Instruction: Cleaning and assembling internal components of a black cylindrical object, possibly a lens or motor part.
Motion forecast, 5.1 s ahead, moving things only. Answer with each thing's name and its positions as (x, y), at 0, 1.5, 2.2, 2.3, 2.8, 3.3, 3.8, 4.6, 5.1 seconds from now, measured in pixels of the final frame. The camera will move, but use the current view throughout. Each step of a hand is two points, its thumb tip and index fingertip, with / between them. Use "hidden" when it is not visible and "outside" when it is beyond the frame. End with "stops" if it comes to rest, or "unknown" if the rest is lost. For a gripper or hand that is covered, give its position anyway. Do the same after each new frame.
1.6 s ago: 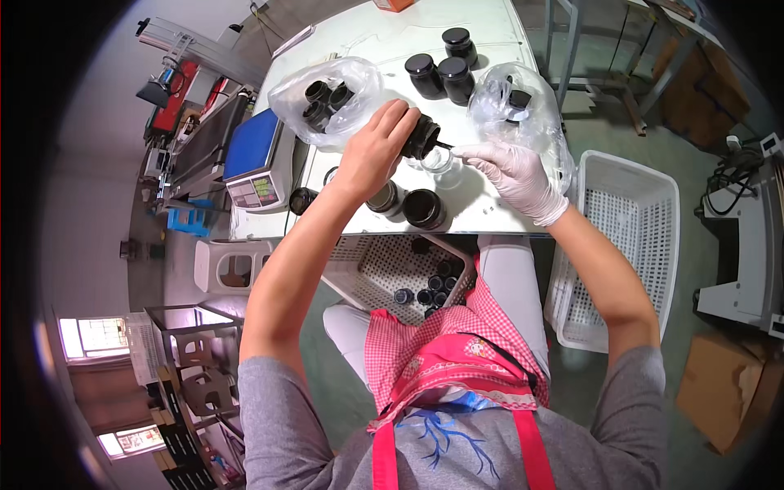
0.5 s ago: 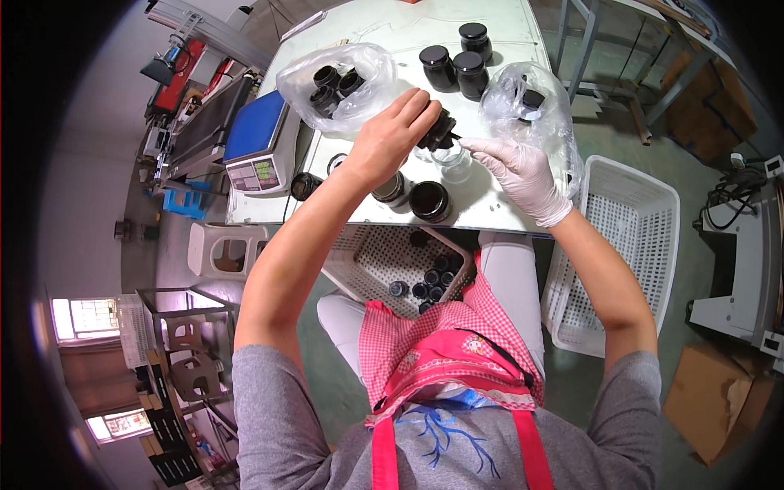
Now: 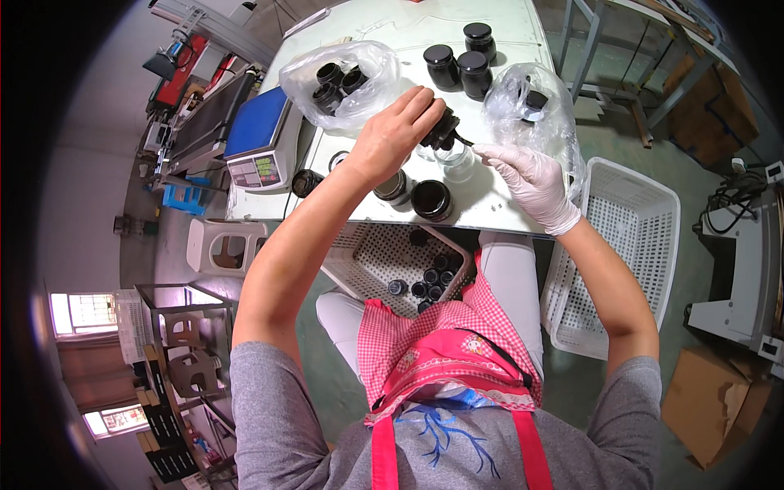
right hand: (493, 164)/(483, 149) (492, 165)/(481, 149) (490, 161)/(474, 149) (492, 166)/(479, 156) (493, 160)/(481, 147) (484, 161)/(474, 146) (494, 168)/(484, 151) (482, 153)/(471, 142) (487, 160)/(476, 146)

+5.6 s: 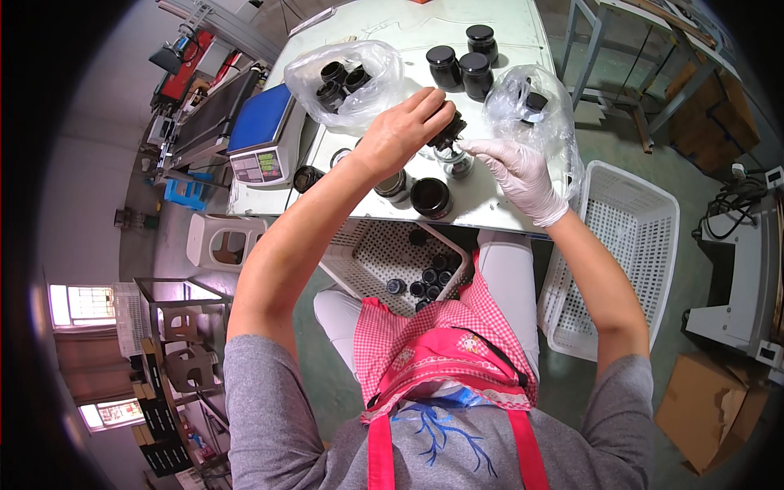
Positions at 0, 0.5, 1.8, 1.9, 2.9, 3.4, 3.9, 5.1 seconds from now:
left hand: (429, 129)/(452, 107) (429, 131)/(451, 108) (429, 129)/(451, 107) (429, 128)/(450, 106) (427, 127)/(447, 105) (425, 127)/(446, 103) (423, 127)/(446, 102) (413, 124)/(443, 100)
right hand: (484, 156)/(472, 146) (489, 164)/(478, 154) (486, 160)/(476, 146) (487, 161)/(477, 148) (496, 164)/(489, 150) (498, 164)/(492, 151) (495, 163)/(488, 150) (490, 162)/(481, 147)

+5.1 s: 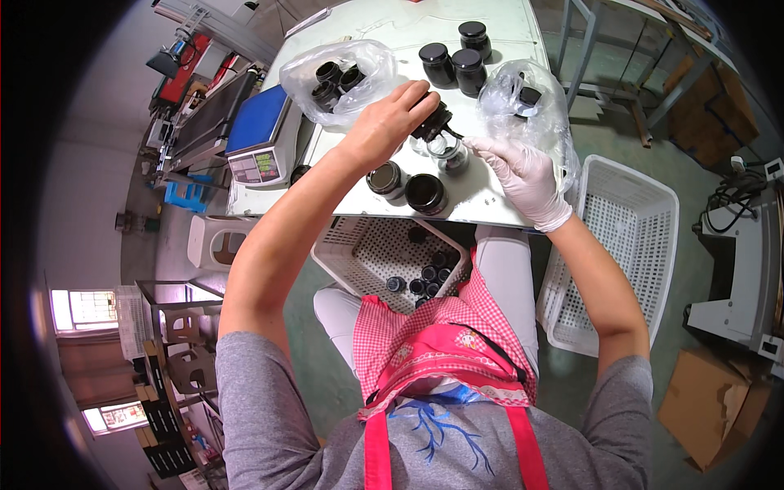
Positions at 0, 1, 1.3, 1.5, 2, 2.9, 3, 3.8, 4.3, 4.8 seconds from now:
right hand: (484, 157)/(475, 142) (479, 140)/(467, 130) (475, 144)/(460, 137) (484, 153)/(472, 145) (476, 155)/(465, 144) (486, 156)/(477, 144) (487, 158)/(480, 145) (483, 154)/(475, 141) (486, 157)/(476, 144) (488, 163)/(481, 151)

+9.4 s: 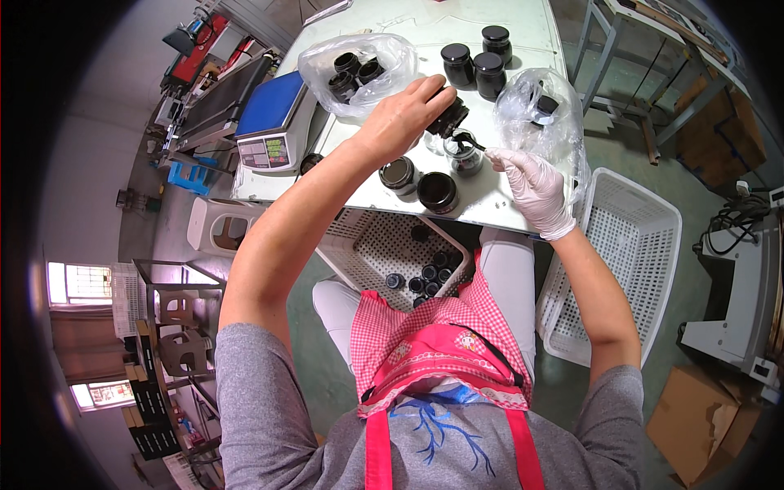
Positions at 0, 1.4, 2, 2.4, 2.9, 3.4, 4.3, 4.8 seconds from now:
open black jar: (447, 115) (382, 127) (362, 167) (352, 184) (334, 201) (340, 194) (330, 181) (330, 181)
left hand: (423, 118)/(453, 92) (409, 156)/(379, 104) (398, 191)/(366, 144) (388, 204)/(357, 163) (370, 213)/(338, 182) (368, 197)/(331, 189) (366, 212)/(338, 208) unknown
right hand: (503, 164)/(497, 153) (511, 161)/(503, 152) (511, 156)/(504, 147) (525, 140)/(515, 134) (529, 136)/(518, 131) stops

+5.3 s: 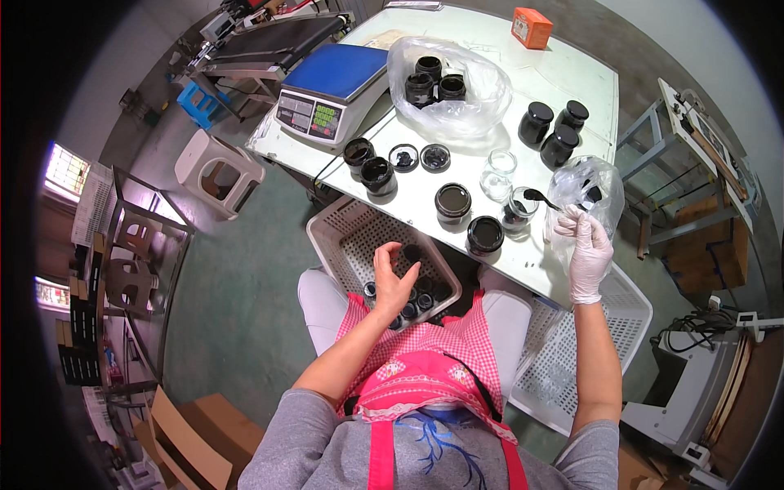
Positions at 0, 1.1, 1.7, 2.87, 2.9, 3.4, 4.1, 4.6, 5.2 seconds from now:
small metal spoon: (546, 202) (489, 231) (494, 230) (449, 301) (452, 310) (449, 436) (478, 302) (498, 252) (503, 235)
open black jar: (485, 235) (483, 238) (485, 237) (417, 302) (415, 308) (374, 396) (458, 295) (484, 251) (490, 242)
left hand: (419, 266)/(400, 246) (501, 257)/(471, 223) (500, 255)/(474, 222) (447, 338)/(422, 272) (444, 347)/(417, 277) (419, 429)/(385, 353) (476, 323)/(458, 262) (497, 270)/(478, 235) (504, 259)/(484, 225)
right hand: (585, 218)/(575, 209) (506, 234)/(503, 225) (514, 227)/(510, 224) (481, 311)/(474, 307) (481, 321)/(477, 322) outside/(485, 466) (504, 331)/(501, 319) (518, 264)/(512, 253) (516, 222)/(513, 233)

